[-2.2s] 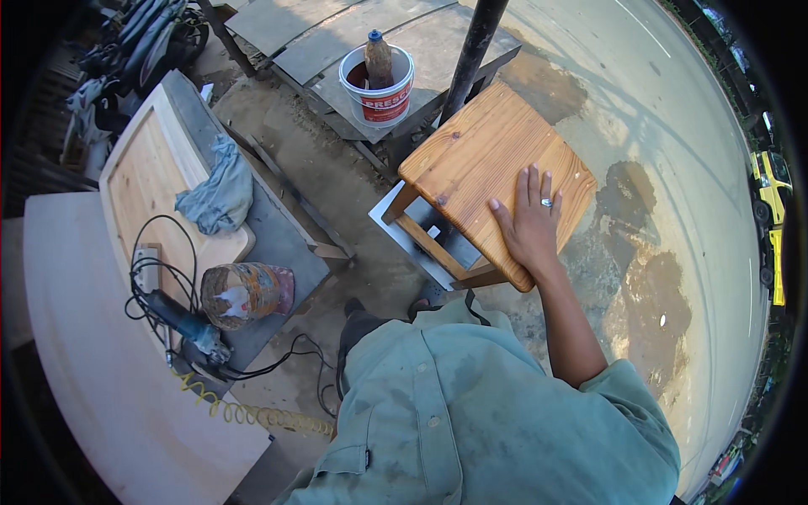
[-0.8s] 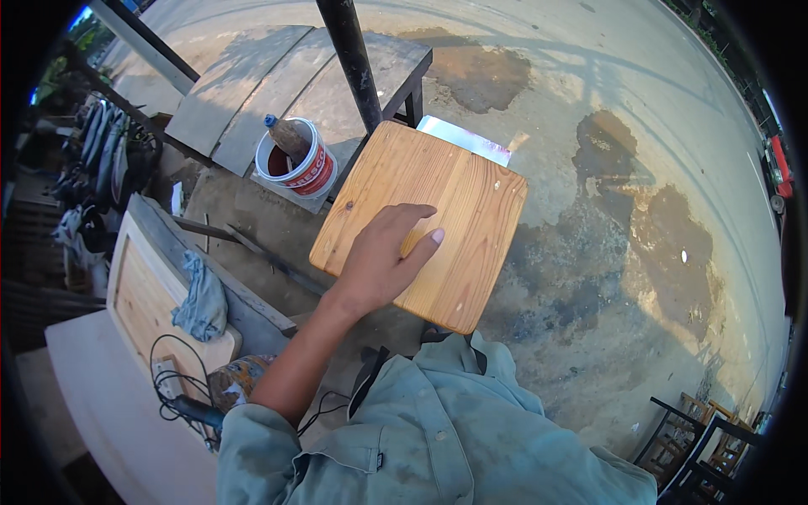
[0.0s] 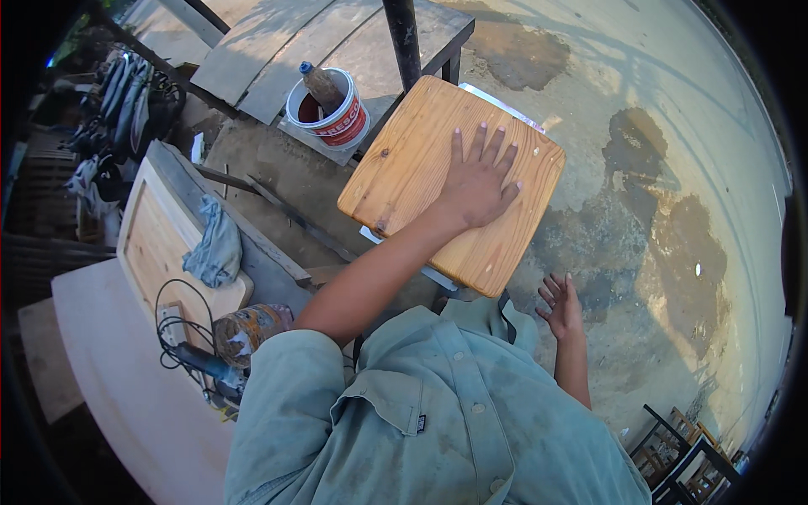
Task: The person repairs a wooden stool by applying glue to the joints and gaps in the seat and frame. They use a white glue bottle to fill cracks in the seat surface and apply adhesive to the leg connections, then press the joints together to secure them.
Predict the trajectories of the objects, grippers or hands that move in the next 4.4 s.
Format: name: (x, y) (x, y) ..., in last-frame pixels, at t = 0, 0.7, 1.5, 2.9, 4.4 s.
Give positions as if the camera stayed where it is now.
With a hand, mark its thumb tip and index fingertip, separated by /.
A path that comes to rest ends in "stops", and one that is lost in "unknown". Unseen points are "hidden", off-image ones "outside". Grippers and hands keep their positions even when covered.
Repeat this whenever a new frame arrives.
small white glue bottle: (247, 352) (247, 352) hidden (490, 238) (493, 249)
left hand: (513, 181)/(507, 140) (361, 372)/(363, 357) (343, 410)/(345, 404) (383, 151)/(362, 146) (370, 153)/(363, 162)
right hand: (566, 277)/(546, 279) (458, 290)/(457, 301) (261, 338)/(258, 332) (488, 253)/(487, 237) (489, 261)/(481, 241)

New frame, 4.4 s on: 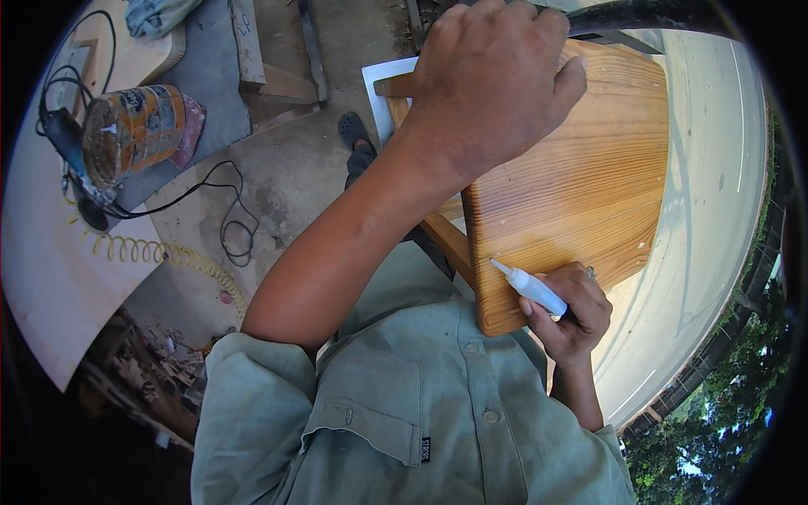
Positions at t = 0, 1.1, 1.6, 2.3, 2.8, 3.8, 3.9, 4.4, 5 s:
small white glue bottle: (534, 289) (537, 290) (541, 291) (540, 292) (542, 292) (555, 288) (555, 288) (562, 286) (571, 283)
right hand: (520, 299)/(539, 279) (523, 300)/(542, 280) (528, 300)/(544, 280) (527, 300)/(546, 280) (530, 299)/(547, 280) (545, 295)/(560, 277) (545, 295)/(560, 276) (554, 293)/(568, 276) (560, 288)/(576, 272)

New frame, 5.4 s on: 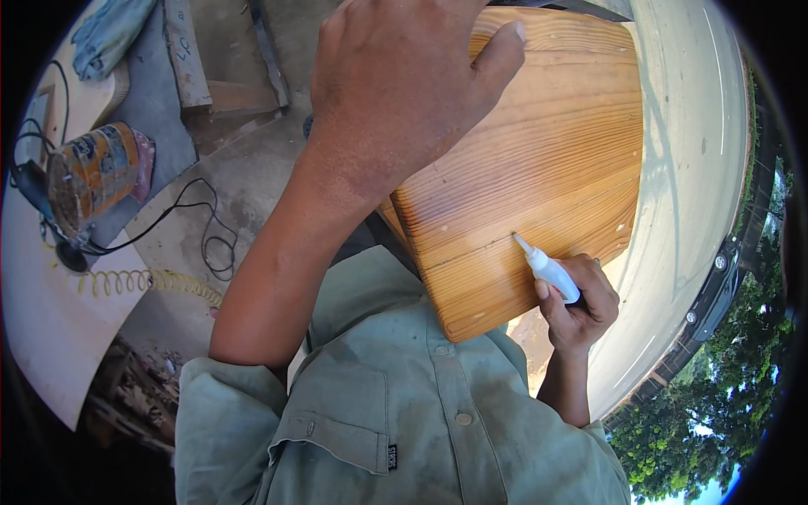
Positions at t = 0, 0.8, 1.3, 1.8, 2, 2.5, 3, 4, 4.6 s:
small white glue bottle: (550, 271) (564, 267) (573, 260) (573, 263) (567, 265) (568, 263) (572, 260) (583, 255) (588, 252)
left hand: (522, 30)/(484, 0) (512, 28)/(476, 4) (512, 29)/(477, 6) (510, 29)/(475, 4) (505, 30)/(472, 3) stops
right hand: (536, 281)/(551, 263) (550, 273)/(567, 258) (559, 266)/(576, 252) (558, 269)/(573, 254) (554, 271)/(569, 255) (554, 270)/(570, 255) (558, 269)/(574, 254) (568, 261)/(584, 247) (573, 257)/(589, 246)

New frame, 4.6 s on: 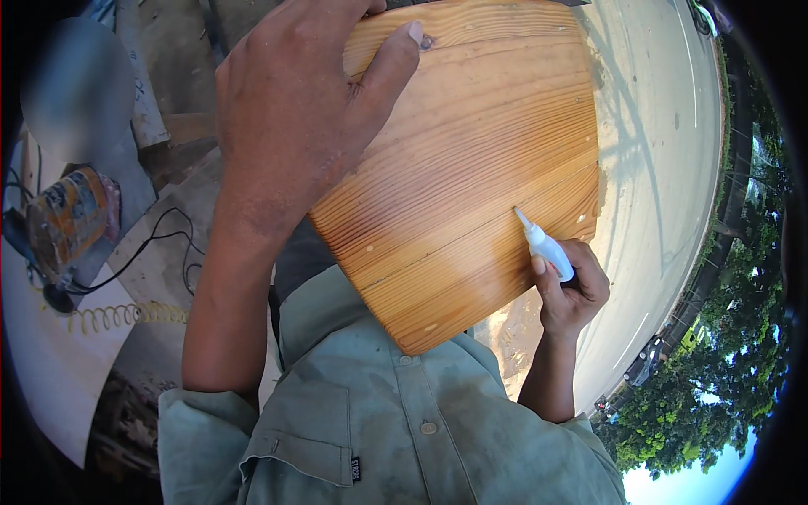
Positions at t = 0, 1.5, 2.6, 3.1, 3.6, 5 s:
small white glue bottle: (547, 249) (559, 241) (568, 234) (572, 231) (577, 229) (583, 224)
right hand: (532, 255)/(548, 242) (546, 246)/(560, 235) (554, 242)/(568, 231) (559, 238)/(572, 228) (563, 235)/(575, 227) (571, 229)/(582, 221)

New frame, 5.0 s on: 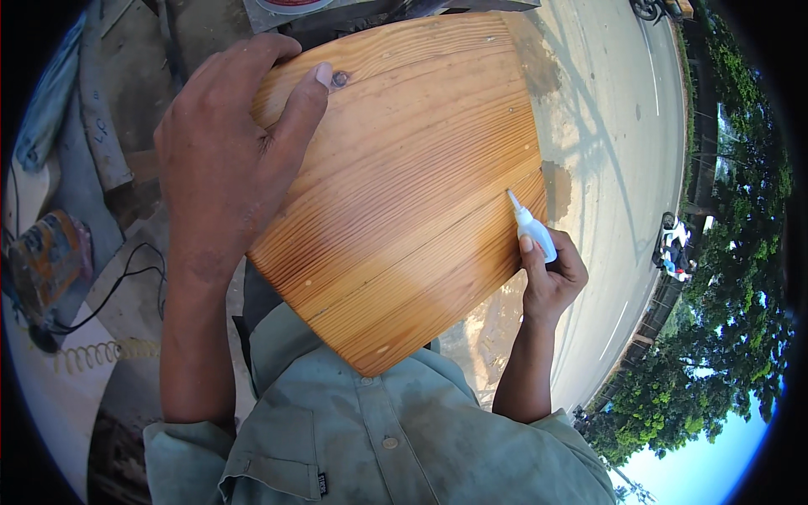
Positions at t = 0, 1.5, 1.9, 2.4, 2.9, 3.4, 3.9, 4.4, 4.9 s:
small white glue bottle: (533, 231) (542, 221) (546, 219) (548, 217) (551, 214) (554, 214) stops
right hand: (521, 238)/(532, 228) (530, 229)/(541, 220) (534, 225)/(542, 219) (538, 221)/(545, 217) (541, 218)/(546, 213) (545, 215)/(549, 211) (546, 214)/(549, 210) (548, 211)/(551, 207) (550, 206)/(550, 205)

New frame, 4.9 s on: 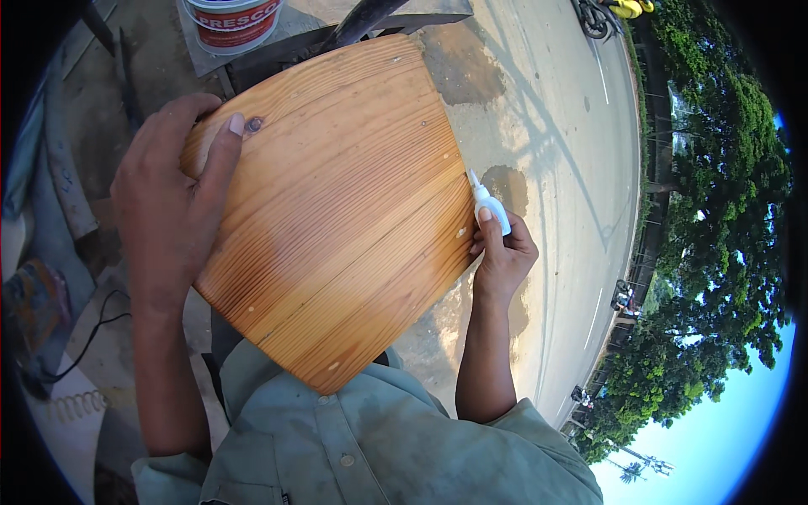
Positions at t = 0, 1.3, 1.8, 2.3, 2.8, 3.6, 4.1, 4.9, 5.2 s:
small white glue bottle: (490, 210) (118, 333) (29, 299) hidden hidden hidden hidden hidden hidden
left hand: (227, 124)/(207, 108) (117, 337)/(122, 308) (85, 375)/(88, 356) (159, 415)/(165, 411) (232, 423)/(238, 408) (166, 470)/(168, 458) (146, 389)/(152, 375) (212, 340)/(219, 292) (243, 309)/(247, 285)
right hand: (484, 208)/(485, 207) (117, 341)/(121, 320) (36, 311)/(33, 298) unknown

